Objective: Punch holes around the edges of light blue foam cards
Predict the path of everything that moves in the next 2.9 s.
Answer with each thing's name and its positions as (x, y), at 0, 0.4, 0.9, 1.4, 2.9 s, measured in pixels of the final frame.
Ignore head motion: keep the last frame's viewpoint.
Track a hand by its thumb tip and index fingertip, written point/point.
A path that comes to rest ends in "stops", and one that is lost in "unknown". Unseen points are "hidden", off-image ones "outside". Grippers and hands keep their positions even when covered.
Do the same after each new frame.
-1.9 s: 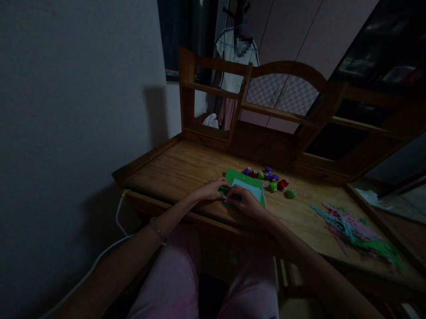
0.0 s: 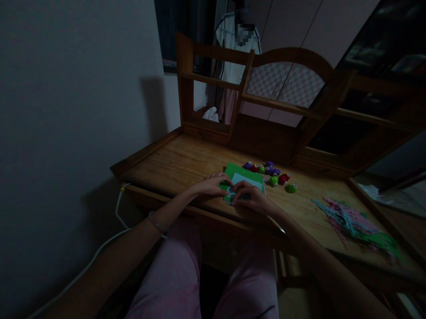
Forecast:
thin light blue strip: hidden (238, 199) (242, 208) (238, 210) (252, 221)
left hand: (227, 194)/(232, 186) (234, 195)/(232, 186) (236, 195)/(232, 187) (236, 196)/(246, 187) (243, 201)/(247, 188)
right hand: (234, 204)/(234, 202) (243, 207)/(238, 195) (247, 209)/(245, 208) (247, 207)/(246, 205) (261, 216)/(259, 213)

